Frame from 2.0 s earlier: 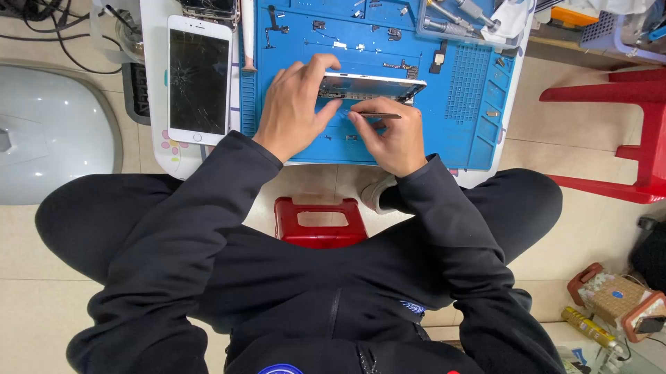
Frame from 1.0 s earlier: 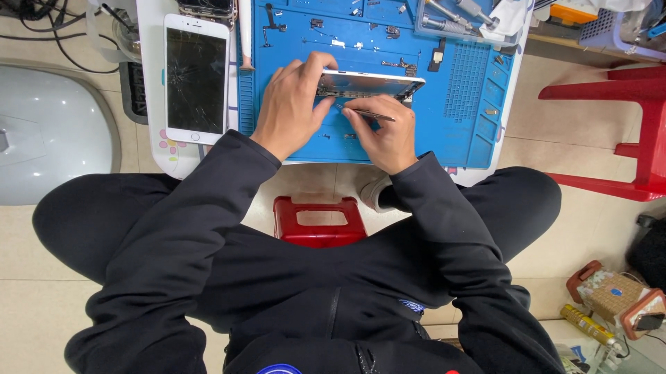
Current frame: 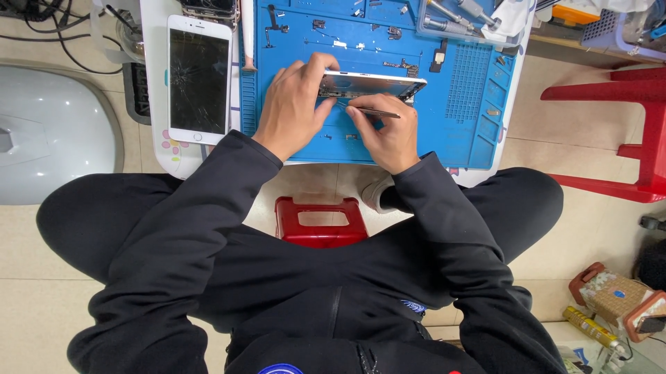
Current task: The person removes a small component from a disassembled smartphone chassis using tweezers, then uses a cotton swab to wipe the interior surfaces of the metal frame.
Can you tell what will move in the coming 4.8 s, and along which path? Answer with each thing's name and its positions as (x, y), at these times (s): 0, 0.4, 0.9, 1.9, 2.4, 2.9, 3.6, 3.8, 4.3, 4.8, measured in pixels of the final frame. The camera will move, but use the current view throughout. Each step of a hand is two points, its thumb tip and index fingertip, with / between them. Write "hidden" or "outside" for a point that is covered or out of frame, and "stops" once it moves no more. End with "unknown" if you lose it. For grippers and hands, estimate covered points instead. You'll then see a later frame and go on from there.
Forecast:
metal tweezers: (373, 111) (371, 112) (402, 124) (493, 107) (514, 105) (472, 134) (468, 118) stops
left hand: (332, 99)/(334, 71) (331, 98)/(334, 71) (325, 96)/(333, 71) (325, 95)/(330, 73) (326, 95)/(331, 73) (325, 95)/(331, 73) (324, 94)/(333, 71) (322, 95)/(334, 69) (313, 95)/(332, 73) (312, 97)/(333, 71)
right hand: (350, 108)/(349, 105) (348, 109)/(347, 108) (372, 120)/(370, 116) (466, 96)/(462, 95) (482, 91)/(481, 88) (476, 123)/(473, 110) (497, 101)/(492, 90) (498, 62)/(497, 65) (485, 15)/(493, 7) (490, 8)/(487, 7)

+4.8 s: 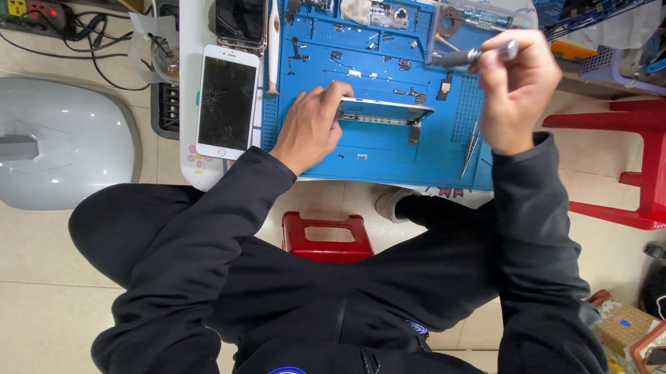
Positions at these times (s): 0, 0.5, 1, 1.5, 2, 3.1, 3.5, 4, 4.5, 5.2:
gray precision screwdriver: (473, 57) (366, 93) (354, 101) (355, 103) (354, 101) hidden hidden hidden hidden hidden
left hand: (326, 119)/(347, 97) (327, 120)/(347, 100) (328, 117)/(349, 96) (328, 116)/(350, 95) (327, 115)/(349, 95) (329, 117)/(340, 88) (324, 118)/(337, 108) (331, 113)/(344, 97) (327, 114)/(341, 98) (327, 116)/(341, 88)
right hand: (491, 49)/(488, 48) (356, 95)/(365, 99) (353, 99)/(350, 101) (353, 100)/(352, 102) (352, 99)/(350, 101) (338, 92)/(349, 96) (349, 94)/(336, 88) (336, 100)/(351, 102) (354, 101)/(339, 89) (354, 93)/(341, 89)

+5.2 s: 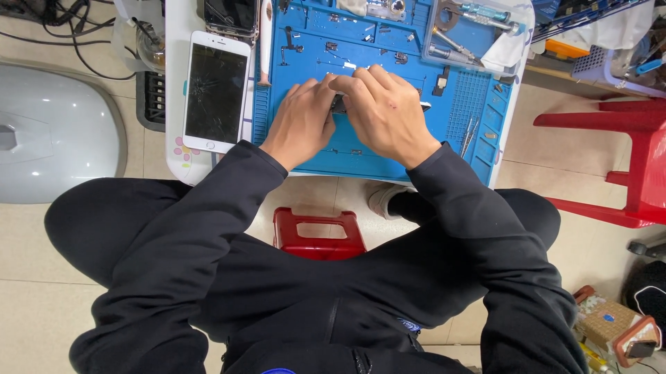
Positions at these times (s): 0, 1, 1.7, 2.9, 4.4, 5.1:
metal tweezers: (468, 139) (468, 139) (468, 139) (463, 146) (370, 122) (366, 119)
right hand: (351, 86)/(338, 82) (502, 30)/(492, 26) (481, 42)/(486, 32) (472, 127)/(465, 122) (349, 120)/(350, 117) (344, 113)/(347, 113)

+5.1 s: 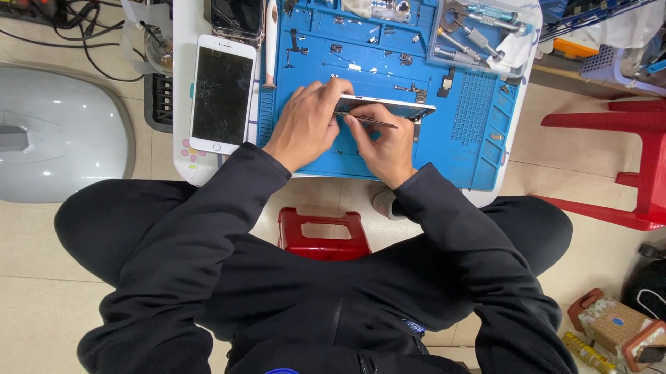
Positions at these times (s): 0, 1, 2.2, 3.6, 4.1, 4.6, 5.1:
metal tweezers: (369, 122) (369, 120) (495, 119) (517, 101) (392, 127) (377, 122) (380, 122)
right hand: (348, 115)/(351, 114) (348, 114)/(349, 113) (453, 104)/(457, 107) (483, 96)/(484, 101) (373, 121)/(371, 116) (357, 115)/(355, 113) (361, 119)/(361, 121)

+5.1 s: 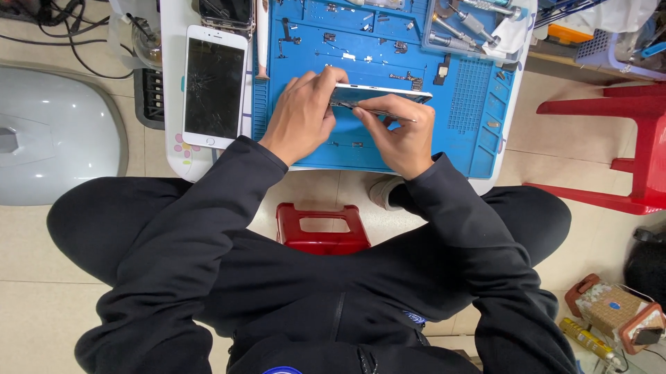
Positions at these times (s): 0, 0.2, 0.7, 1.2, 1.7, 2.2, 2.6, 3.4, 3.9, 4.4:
silver phone chassis: (380, 98) (376, 97) (372, 100) (366, 97) (372, 95) (377, 77) (383, 79) (386, 77) (379, 71) (381, 93)
metal tweezers: (377, 111) (402, 107) (329, 21) outside (405, 77) (424, 85) (424, 89) (418, 101) (432, 94) (456, 53)
left hand: (322, 108)/(341, 86) (321, 107)/(340, 87) (319, 100)/(341, 83) (321, 100)/(346, 83) (324, 101)/(348, 77) (344, 86)/(310, 37) (362, 97)/(324, 43) (364, 85)/(357, 69) (356, 72)/(353, 44) (363, 77)/(379, 60)
right hand: (358, 109)/(358, 110) (368, 102)/(372, 101) (305, 36)/(305, 36) (298, 16)/(311, 31) (393, 94)/(384, 83) (415, 78)/(405, 77) (408, 81)/(412, 73) (407, 86)/(406, 82) (413, 81)/(413, 70) (453, 67)/(449, 55)

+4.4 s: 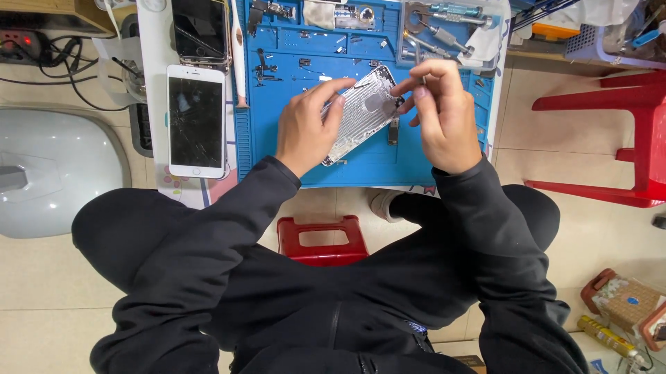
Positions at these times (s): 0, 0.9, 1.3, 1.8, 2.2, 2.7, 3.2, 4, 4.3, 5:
silver phone chassis: (357, 113) (350, 123) (348, 122) (348, 125) (349, 126) (349, 126) (348, 125) (349, 128) (349, 127) (340, 150)
metal tweezers: (420, 73) (383, 103) (387, 104) (380, 106) (376, 108) (372, 109) (380, 114) (377, 114) (375, 112) (370, 101)
left hand: (338, 99)/(352, 82) (334, 102)/(342, 96) (334, 102)/(341, 95) (335, 105)/(345, 97) (337, 104)/(347, 98) (336, 103)/(345, 97) (334, 104)/(343, 96) (338, 106)/(347, 102) (335, 107)/(344, 101) (326, 131)/(340, 119)
right hand: (419, 86)/(414, 76) (403, 102)/(393, 102) (403, 100)/(390, 98) (397, 103)/(385, 103) (390, 106)/(380, 105) (388, 108)/(380, 108) (394, 109)/(385, 109) (393, 111)/(386, 110) (392, 110)/(385, 112) (389, 96)/(375, 101)

